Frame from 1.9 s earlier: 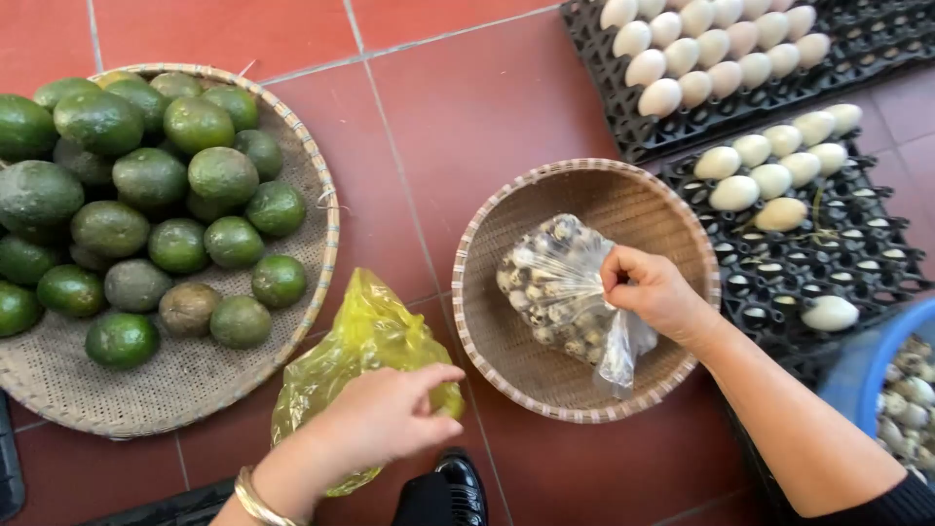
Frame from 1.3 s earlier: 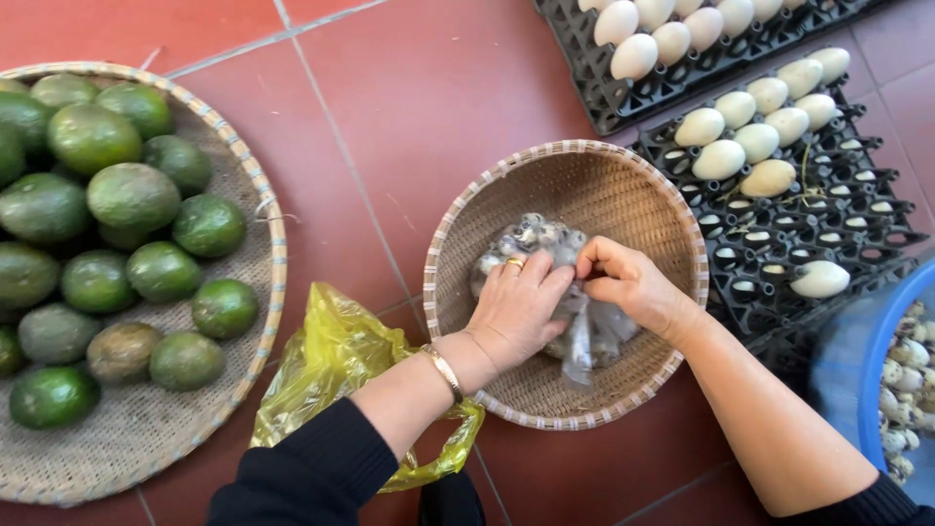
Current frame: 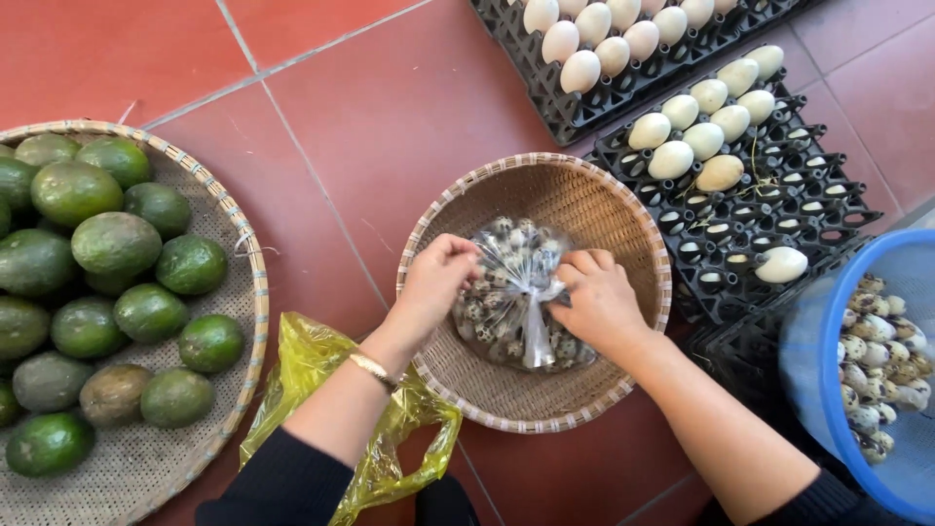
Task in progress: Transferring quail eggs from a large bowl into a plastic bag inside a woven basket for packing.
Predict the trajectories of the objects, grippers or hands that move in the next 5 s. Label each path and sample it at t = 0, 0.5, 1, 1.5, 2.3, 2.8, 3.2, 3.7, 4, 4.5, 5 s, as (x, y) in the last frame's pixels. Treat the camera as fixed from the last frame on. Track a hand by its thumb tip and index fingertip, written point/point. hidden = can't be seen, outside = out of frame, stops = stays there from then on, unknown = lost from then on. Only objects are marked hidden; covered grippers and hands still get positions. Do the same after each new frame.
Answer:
clear plastic bag of quail eggs: (519, 292) (539, 292) (528, 289) (536, 296) stops
handful of speckled quail eggs: hidden hidden hidden hidden hidden hidden hidden (537, 302) (553, 267) (562, 263) (539, 255)
left hand: (475, 259)/(478, 253) (485, 255)/(484, 254) (415, 249)/(420, 213) (491, 282)/(491, 282) (486, 348)/(474, 278) (378, 350)/(394, 338) (358, 407)/(374, 394) (363, 461)/(374, 447) (366, 447)/(377, 433) (430, 465)/(428, 471) (374, 455)/(365, 441)
right hand: (554, 309)/(560, 279) (633, 328)/(646, 324) (578, 382)/(580, 375) (557, 307)/(554, 297) (578, 356)/(573, 252) (557, 318)/(509, 275) (553, 308)/(514, 297) (536, 316)/(522, 305) (557, 254)/(526, 241) (547, 248)/(539, 235) (526, 274)/(509, 256)

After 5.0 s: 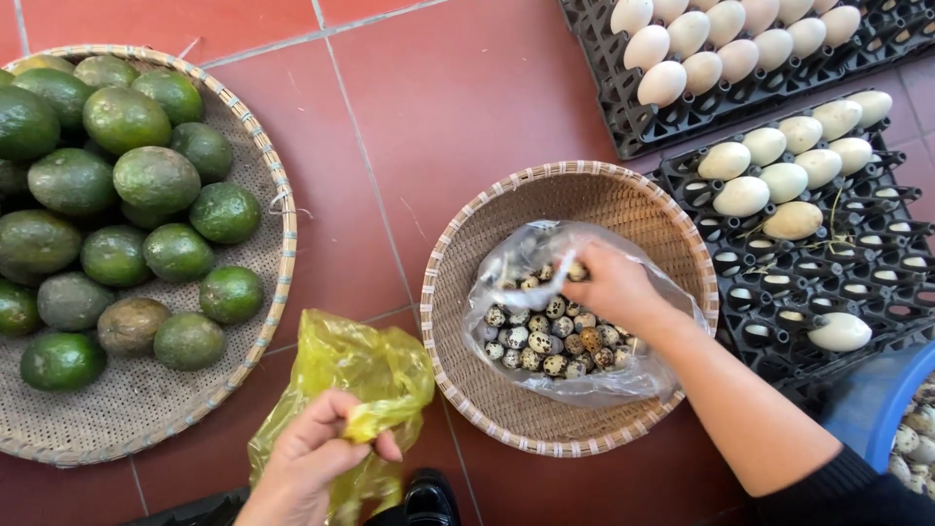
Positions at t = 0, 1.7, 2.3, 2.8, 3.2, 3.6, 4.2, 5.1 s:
yellow plastic bag: (348, 402) (305, 487) (323, 443) (344, 466) (337, 439) (336, 439) (334, 449) (346, 463)
handful of speckled quail eggs: (576, 272) hidden (398, 398) (396, 410) stops
handful of speckled quail eggs: hidden hidden hidden hidden hidden hidden (568, 290) (530, 275)
left hand: (368, 448)/(361, 432) outside/(144, 462) (170, 422)/(224, 427) (179, 479)/(194, 413) (191, 413)/(243, 408) (192, 411)/(245, 412) (181, 430)/(228, 412) (171, 495)/(199, 412)
right hand: (558, 289)/(543, 267) (432, 436)/(412, 409) (404, 454)/(370, 415) (602, 257)/(575, 236) (568, 262)/(560, 260) (579, 291)/(540, 273) (571, 313)/(546, 281) (527, 311)/(517, 286)

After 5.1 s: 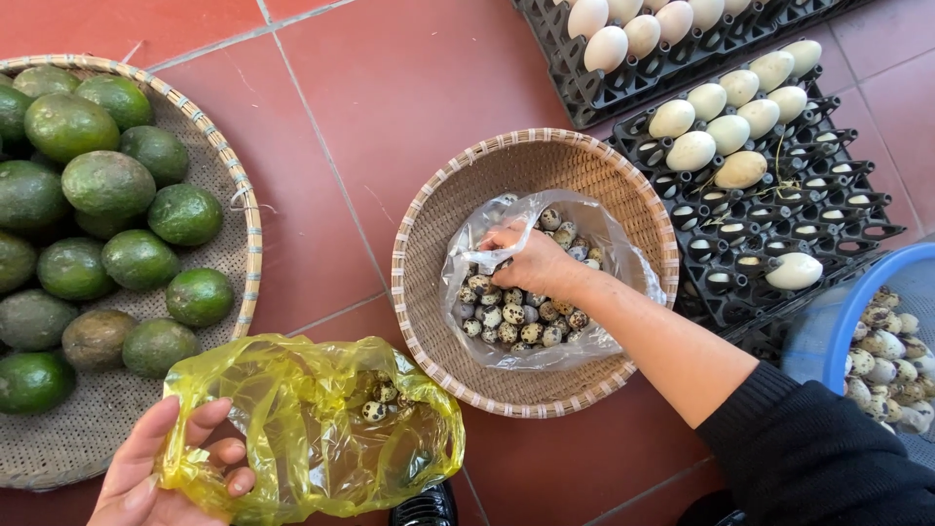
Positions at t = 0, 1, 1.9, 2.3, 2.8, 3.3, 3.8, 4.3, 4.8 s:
handful of speckled quail eggs: (497, 248) (520, 272) (585, 245) (579, 270) (592, 249) (570, 238) hidden hidden hidden
left hand: (142, 487)/(166, 404) (144, 478)/(166, 402) (150, 473)/(173, 399) (148, 476)/(174, 400) (152, 478)/(177, 399) (154, 477)/(184, 398) (164, 470)/(190, 396) stops
right hand: (497, 284)/(485, 260) (528, 245)/(514, 242) (605, 228)/(571, 220) (565, 295)/(564, 280) (586, 263)/(586, 241) (559, 251)/(577, 229) (499, 194)/(489, 198) (544, 212)/(551, 203) (547, 222)/(550, 216)

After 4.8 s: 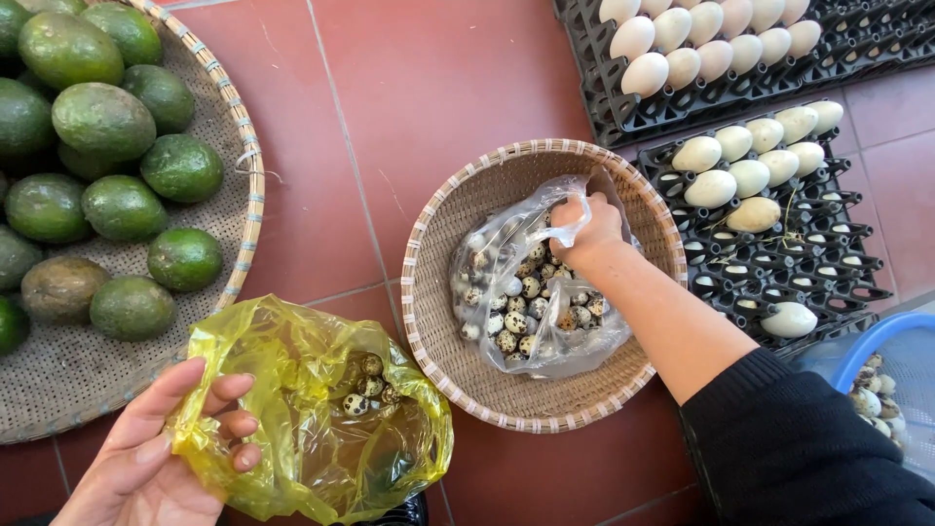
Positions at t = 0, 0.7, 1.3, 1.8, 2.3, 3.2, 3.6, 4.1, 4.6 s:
clear plastic bag of quail eggs: (541, 283) (536, 284) (536, 284) (536, 284) (556, 277) (553, 311) stops
yellow plastic bag: (314, 409) (336, 395) (329, 407) (311, 417) (296, 407) stops
handful of speckled quail eggs: hidden (506, 346) (303, 371) (297, 368) (329, 365) stops
left hand: (157, 447)/(194, 367) (166, 451)/(198, 365) (144, 453)/(182, 362) (141, 444)/(174, 352) (544, 354)/(551, 344) (499, 326)/(508, 312) (497, 346)/(499, 306) (494, 343)/(492, 304) (504, 331)/(491, 310)
right hand: (567, 236)/(570, 231) (515, 337)/(469, 339) (290, 385)/(310, 375) (299, 389)/(282, 359) (565, 286)/(576, 297) (555, 279)/(531, 258) (542, 283)/(528, 266) (539, 308)/(519, 287) (515, 292)/(511, 296)

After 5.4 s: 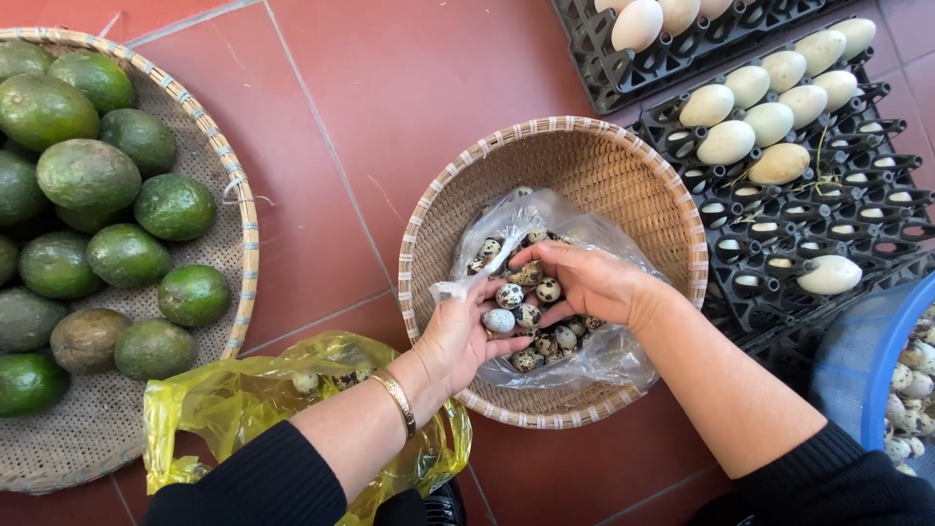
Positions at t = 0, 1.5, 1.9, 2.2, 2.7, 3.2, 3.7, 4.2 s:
clear plastic bag of quail eggs: (552, 292) (552, 292) (552, 292) (552, 292) (552, 292) (539, 277) (539, 260) (539, 260)
handful of speckled quail eggs: (519, 300) (320, 423) (305, 421) (299, 423) (329, 417) hidden hidden hidden
left hand: (484, 274)/(510, 281) (270, 415)/(308, 401) (280, 402)/(294, 402) (279, 409)/(290, 405) (323, 458)/(312, 428) (490, 237)/(496, 235) (476, 229)/(486, 207) (480, 228)/(491, 204)
right hand: (534, 240)/(513, 261) (347, 423)/(319, 389) (336, 412)/(308, 402) (332, 434)/(306, 403) (554, 259)/(527, 250) (568, 194)/(527, 189) (530, 237)/(533, 224) (530, 212)/(530, 201)

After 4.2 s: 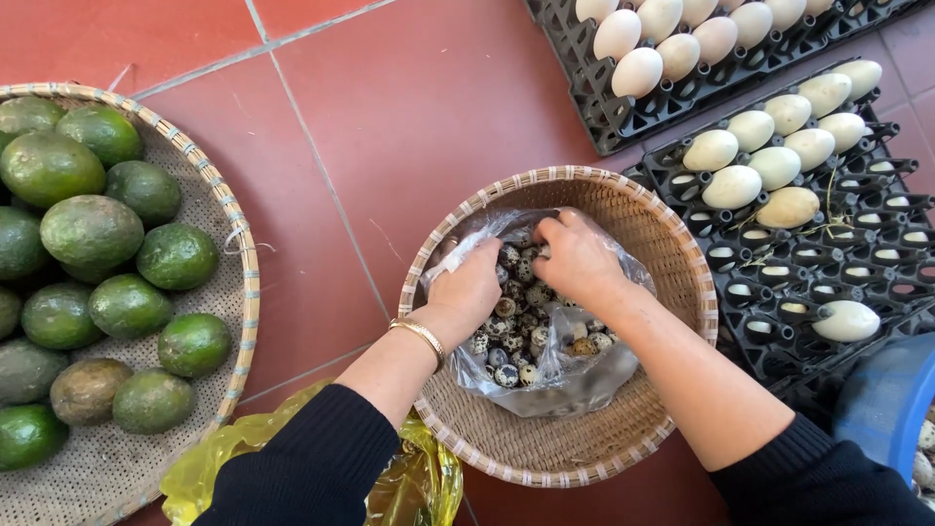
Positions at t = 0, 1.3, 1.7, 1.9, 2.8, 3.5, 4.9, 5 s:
handful of speckled quail eggs: (544, 253) (585, 252) (609, 255) (573, 257) (550, 256) (650, 253) (562, 267) (559, 282)
left hand: (488, 278)/(499, 252) (496, 273)/(512, 264) (508, 266)/(519, 255) (510, 264)/(517, 252) (506, 262)/(521, 252) (567, 261)/(562, 270) (475, 249)/(499, 252) (472, 254)/(495, 256)
right hand: (538, 257)/(538, 246) (582, 254)/(568, 246) (578, 235)/(586, 239) (581, 269)/(574, 246) (549, 275)/(545, 249) (675, 228)/(644, 240) (552, 300)/(546, 284) (562, 304)/(549, 286)

